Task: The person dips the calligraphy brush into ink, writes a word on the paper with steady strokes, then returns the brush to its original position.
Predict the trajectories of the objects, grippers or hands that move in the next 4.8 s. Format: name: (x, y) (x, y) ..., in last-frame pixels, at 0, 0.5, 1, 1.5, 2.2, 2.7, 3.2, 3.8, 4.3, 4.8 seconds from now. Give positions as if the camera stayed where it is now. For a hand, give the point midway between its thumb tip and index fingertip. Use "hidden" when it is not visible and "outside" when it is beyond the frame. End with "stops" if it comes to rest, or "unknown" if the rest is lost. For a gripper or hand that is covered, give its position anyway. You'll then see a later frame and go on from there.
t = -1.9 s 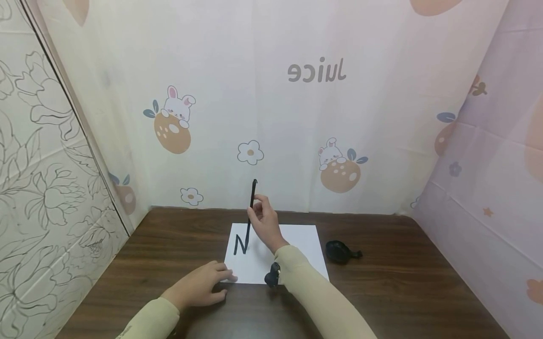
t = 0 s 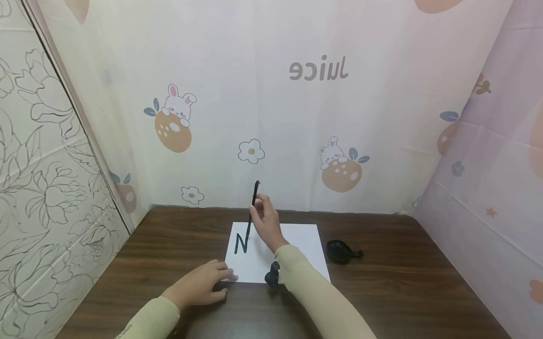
black calligraphy brush: (252, 211) (253, 211) (253, 210) (253, 210) (255, 206) (261, 205) stops
right hand: (259, 202) (260, 202) (261, 202) (261, 202) (263, 200) (268, 198) stops

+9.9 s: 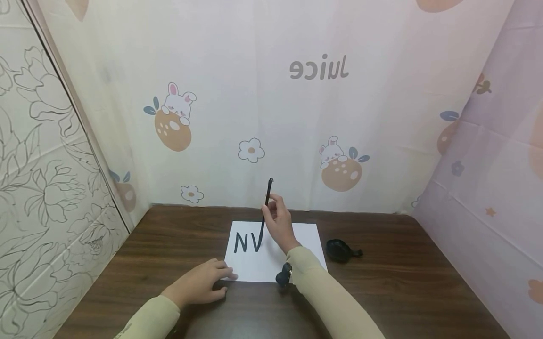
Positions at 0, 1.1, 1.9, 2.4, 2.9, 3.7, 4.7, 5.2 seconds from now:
black calligraphy brush: (266, 212) (267, 209) (269, 208) (269, 208) (269, 207) (275, 204) (278, 206) (278, 207)
right hand: (273, 202) (274, 201) (275, 200) (276, 200) (277, 199) (284, 196) (286, 199) (286, 199)

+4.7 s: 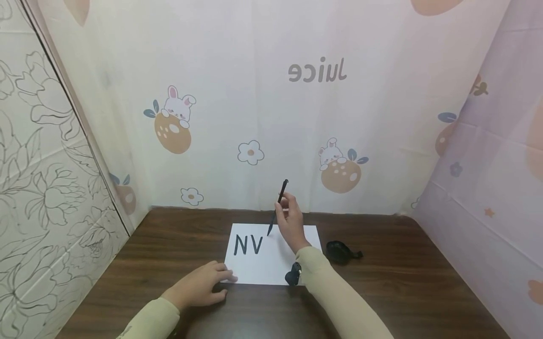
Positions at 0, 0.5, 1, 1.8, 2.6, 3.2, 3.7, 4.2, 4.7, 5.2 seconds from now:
black calligraphy brush: (277, 208) (278, 209) (277, 209) (276, 212) (276, 215) (276, 217) (276, 218) (276, 219) (277, 218) (281, 210)

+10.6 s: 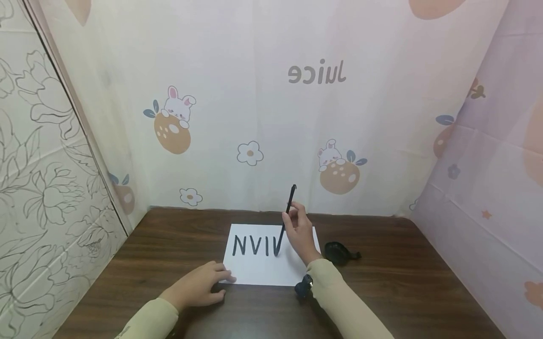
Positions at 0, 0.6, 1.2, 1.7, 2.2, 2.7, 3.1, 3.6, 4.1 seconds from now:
black calligraphy brush: (286, 219) (285, 220) (286, 215) (289, 207) (289, 207) stops
right hand: (294, 210) (294, 210) (294, 205) (298, 199) (299, 200) stops

